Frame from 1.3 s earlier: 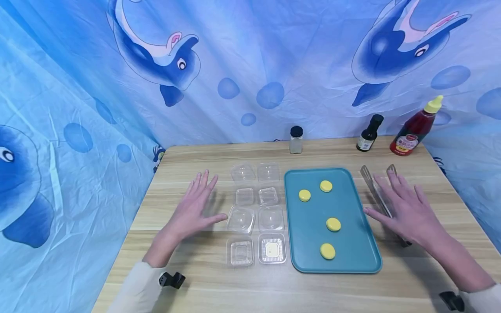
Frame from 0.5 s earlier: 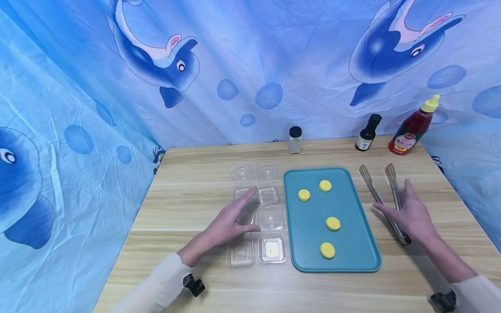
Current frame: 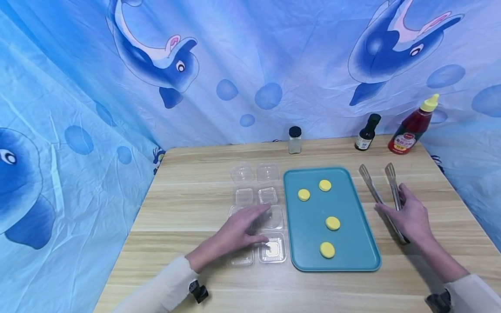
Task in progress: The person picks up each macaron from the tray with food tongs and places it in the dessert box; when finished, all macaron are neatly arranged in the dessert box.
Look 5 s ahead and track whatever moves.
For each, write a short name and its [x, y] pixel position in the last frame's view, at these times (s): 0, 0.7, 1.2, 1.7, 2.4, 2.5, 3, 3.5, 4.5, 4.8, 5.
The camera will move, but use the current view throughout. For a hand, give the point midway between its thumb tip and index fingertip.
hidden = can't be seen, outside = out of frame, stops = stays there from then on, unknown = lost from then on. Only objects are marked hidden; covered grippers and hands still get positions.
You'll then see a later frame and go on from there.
metal food tongs: [389, 202] [390, 201] [388, 197] [369, 195] [358, 200] [357, 200] [357, 200] [346, 205] [315, 247] stops
yellow macaron: [325, 185] [325, 185] [325, 185] [325, 185] [325, 185] [325, 185] [325, 186] [310, 194] [273, 251] stops
left hand: [265, 225] [269, 255] stops
right hand: [390, 194] [392, 196] [388, 194] [368, 196] [356, 202] [355, 202] [357, 202] [345, 208] [305, 251] stops

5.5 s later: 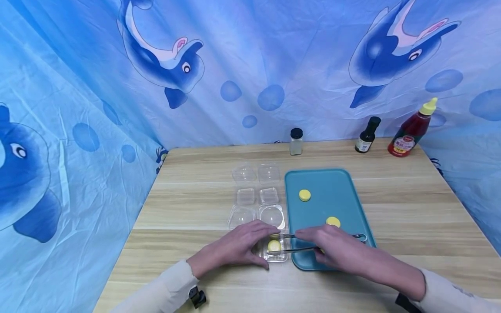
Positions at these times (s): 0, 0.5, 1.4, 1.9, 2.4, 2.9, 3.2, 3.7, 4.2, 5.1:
metal food tongs: [313, 242] [316, 243] [345, 230] [365, 226] [375, 229] [379, 230] [381, 231] [381, 231] [378, 227] [316, 229]
yellow macaron: [333, 223] [333, 223] [333, 223] [333, 223] [333, 223] [333, 223] [333, 223] [333, 223] [331, 219] [273, 236]
left hand: [271, 252] [270, 253] [269, 252] [251, 243] [240, 250] [238, 252] stops
right hand: [301, 245] [305, 247] [332, 234] [352, 229] [363, 231] [369, 232] [372, 233] [374, 233] [372, 229] [308, 232]

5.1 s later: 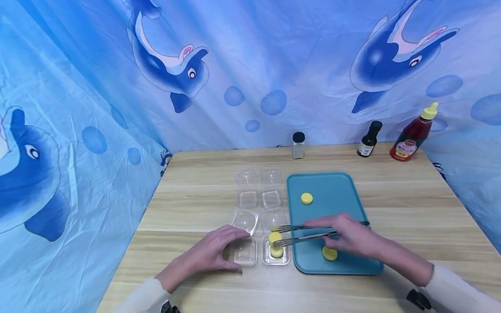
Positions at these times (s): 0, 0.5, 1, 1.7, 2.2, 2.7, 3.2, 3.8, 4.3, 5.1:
metal food tongs: [319, 231] [287, 236] [281, 235] [279, 236] [277, 235] [279, 235] [291, 232] [330, 208] [343, 203] [344, 204]
yellow macaron: [276, 238] [248, 249] [243, 250] stops
right hand: [310, 235] [279, 238] [270, 242] [268, 243] [267, 243] [268, 244] [283, 233] [320, 210] [335, 203] [336, 204]

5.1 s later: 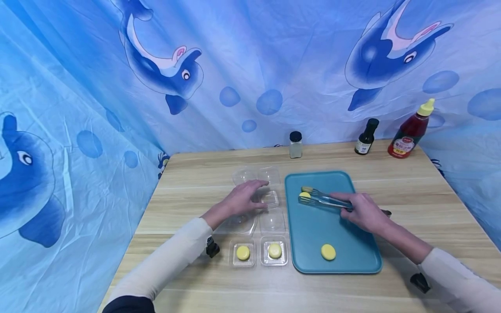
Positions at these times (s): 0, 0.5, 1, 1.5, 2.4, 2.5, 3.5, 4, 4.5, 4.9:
metal food tongs: [341, 203] [333, 194] [305, 193] [301, 193] [299, 193] [299, 193] [299, 192] [311, 193] [334, 204] [348, 220]
yellow macaron: [305, 197] [295, 189] [270, 194] [268, 197] stops
left hand: [264, 196] [264, 196] [264, 196] [264, 196] [264, 196] [264, 196] [264, 196] [264, 197] [263, 194] [249, 189]
right hand: [334, 203] [324, 195] [295, 194] [291, 195] [288, 195] [288, 195] [289, 194] [302, 194] [325, 206] [338, 222]

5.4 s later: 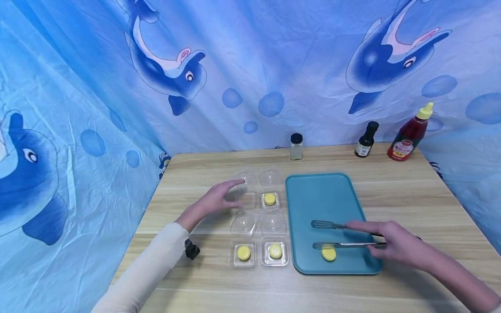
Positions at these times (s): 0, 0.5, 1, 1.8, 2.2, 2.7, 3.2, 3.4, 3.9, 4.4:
metal food tongs: [363, 237] [371, 246] [373, 247] [371, 243] [366, 237] [364, 237] [355, 230] [348, 221] [323, 197] [291, 188]
yellow macaron: [329, 253] [329, 253] [329, 253] [327, 248] [323, 243] [322, 243] [314, 237] [307, 228] [285, 202] [257, 196]
right hand: [352, 240] [360, 250] [361, 253] [361, 249] [357, 242] [356, 242] [348, 234] [340, 224] [315, 199] [281, 190]

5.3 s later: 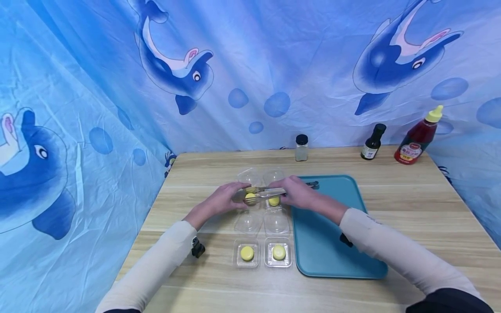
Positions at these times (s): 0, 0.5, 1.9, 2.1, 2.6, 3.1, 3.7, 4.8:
metal food tongs: [280, 190] [279, 190] [311, 181] [331, 181] [373, 185] [394, 201] [400, 207] [398, 211]
right hand: [270, 193] [269, 193] [302, 181] [323, 179] [369, 185] [391, 194] [399, 201] [394, 184]

